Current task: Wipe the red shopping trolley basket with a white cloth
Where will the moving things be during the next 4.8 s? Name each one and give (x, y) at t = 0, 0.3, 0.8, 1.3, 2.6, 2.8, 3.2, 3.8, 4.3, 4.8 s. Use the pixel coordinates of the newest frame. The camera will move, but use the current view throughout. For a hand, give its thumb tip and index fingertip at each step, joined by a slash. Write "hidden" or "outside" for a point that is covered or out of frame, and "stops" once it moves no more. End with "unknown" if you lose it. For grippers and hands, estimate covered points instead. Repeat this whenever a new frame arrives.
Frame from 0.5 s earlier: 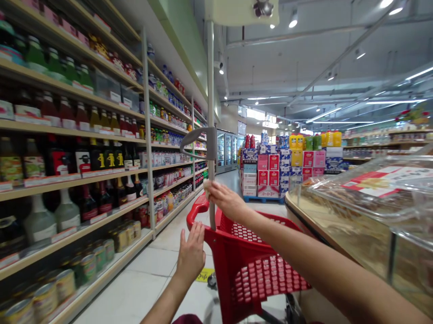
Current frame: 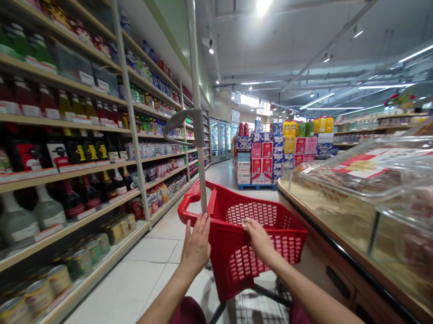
white cloth: (246, 223) (234, 221) (260, 225) (296, 227) (270, 227) (251, 226) (253, 227) (207, 219) (202, 215) (201, 224)
left hand: (206, 240)/(210, 218) (219, 238)/(222, 219) (229, 245)/(232, 224) (235, 247)/(236, 226) (234, 250)/(235, 228) (234, 250)/(235, 228) (230, 249)/(232, 228) (193, 231)/(196, 214) (186, 234)/(189, 214) (187, 236)/(190, 215)
right hand: (244, 227)/(238, 222) (239, 228)/(233, 221) (265, 231)/(258, 225) (291, 232)/(284, 226) (272, 237)/(262, 226) (259, 235)/(250, 225) (257, 234)/(250, 225) (214, 231)/(207, 220) (202, 232)/(196, 221) (205, 251)/(195, 242)

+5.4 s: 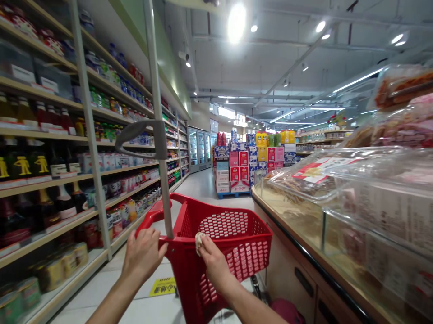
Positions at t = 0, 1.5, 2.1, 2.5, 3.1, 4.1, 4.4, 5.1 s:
red shopping trolley: (216, 248) (197, 254) (193, 259) (195, 256) (192, 262) (201, 261) (200, 268) (210, 262)
white cloth: (200, 241) (230, 225) (228, 235) (183, 231) (220, 235) (191, 234) (226, 242) (187, 238)
left hand: (162, 243)/(161, 239) (227, 251)/(225, 232) (229, 237)/(228, 227) (184, 231)/(191, 226) (213, 237)/(216, 234) (194, 233)/(200, 226) (216, 240)/(220, 232) (186, 238)/(191, 231)
right hand: (205, 253)/(196, 240) (241, 231)/(229, 227) (231, 223)/(226, 210) (223, 228)/(220, 218) (226, 231)/(223, 218) (232, 229)/(228, 217) (239, 232)/(234, 220) (246, 229)/(241, 221)

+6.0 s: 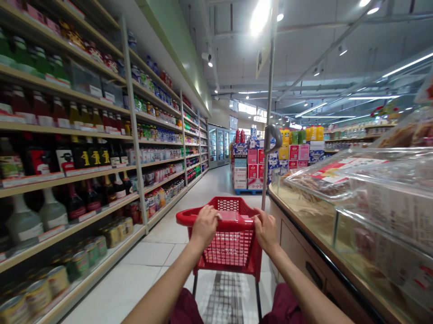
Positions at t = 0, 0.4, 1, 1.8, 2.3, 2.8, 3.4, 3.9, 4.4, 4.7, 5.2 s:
white cloth: (219, 216) (232, 216) (243, 222) (246, 223) (229, 221) (199, 216) (217, 217) (242, 223) (244, 224) (222, 216) (217, 220)
left hand: (215, 217)/(220, 213) (226, 217)/(230, 214) (235, 221)/(240, 216) (235, 221)/(241, 217) (224, 221)/(229, 215) (201, 217)/(206, 212) (213, 217)/(218, 213) (232, 221)/(237, 217) (234, 221)/(240, 217) (219, 216)/(224, 212) (209, 218)/(212, 212)
right hand: (257, 217)/(253, 210) (258, 217)/(253, 210) (257, 218)/(253, 211) (258, 218)/(254, 211) (262, 217)/(258, 209) (262, 216)/(258, 209) (262, 217)/(259, 209) (262, 217)/(259, 210) (262, 217)/(258, 210) (263, 217)/(259, 210) (215, 221)/(216, 210)

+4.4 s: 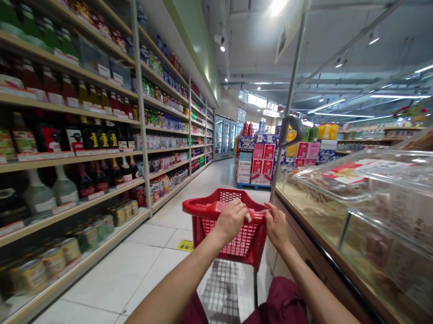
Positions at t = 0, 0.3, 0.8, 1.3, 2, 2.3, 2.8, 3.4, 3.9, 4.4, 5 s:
red shopping trolley: (229, 230) (231, 231) (231, 230) (230, 225) (233, 225) stops
white cloth: (248, 216) (226, 206) (220, 210) (255, 212) (268, 207) (247, 211) (256, 209) (251, 206) (266, 207) (269, 205) (235, 206)
left hand: (238, 213)/(244, 209) (223, 206)/(229, 203) (212, 208)/(216, 201) (216, 210)/(217, 203) (218, 213)/(216, 202) (221, 213)/(219, 202) (226, 213)/(223, 203) (229, 214)/(226, 203) stops
right hand: (268, 211)/(263, 204) (269, 211)/(265, 204) (219, 211)/(221, 200) (258, 208)/(253, 204) (270, 208)/(264, 207) (255, 214)/(249, 205) (261, 215)/(254, 208) (261, 218)/(251, 205) (266, 214)/(259, 203) (267, 210)/(260, 201) (244, 213)/(237, 202)

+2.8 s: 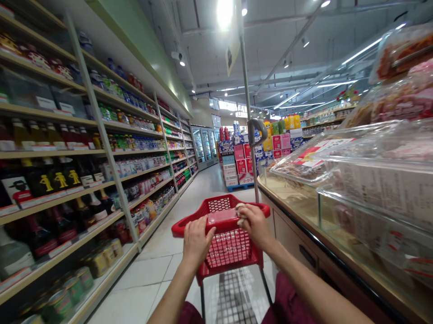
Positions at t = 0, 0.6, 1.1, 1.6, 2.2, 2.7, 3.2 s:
white cloth: (240, 214) (236, 212) (250, 209) (253, 206) (220, 217) (222, 215) (234, 211)
right hand: (246, 219)/(238, 213) (248, 222)/(236, 211) (251, 216)/(243, 207) (251, 211)/(244, 204) (230, 222)/(221, 212) (231, 219)/(222, 211) (239, 216)/(231, 208)

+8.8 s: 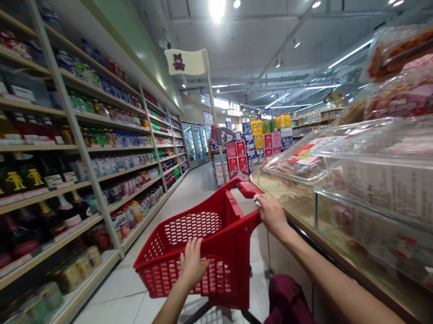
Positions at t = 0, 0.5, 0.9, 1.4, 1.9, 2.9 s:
white cloth: (258, 200) (240, 214) (246, 212) (251, 246) (258, 237) (268, 202)
left hand: (204, 260)/(201, 240) (214, 264)/(209, 239) (211, 266)/(209, 238) stops
right hand: (254, 211)/(247, 205) (246, 220)/(237, 215) (253, 219)/(244, 213) (262, 246)/(251, 240) (268, 241)/(255, 233) (275, 222)/(264, 209)

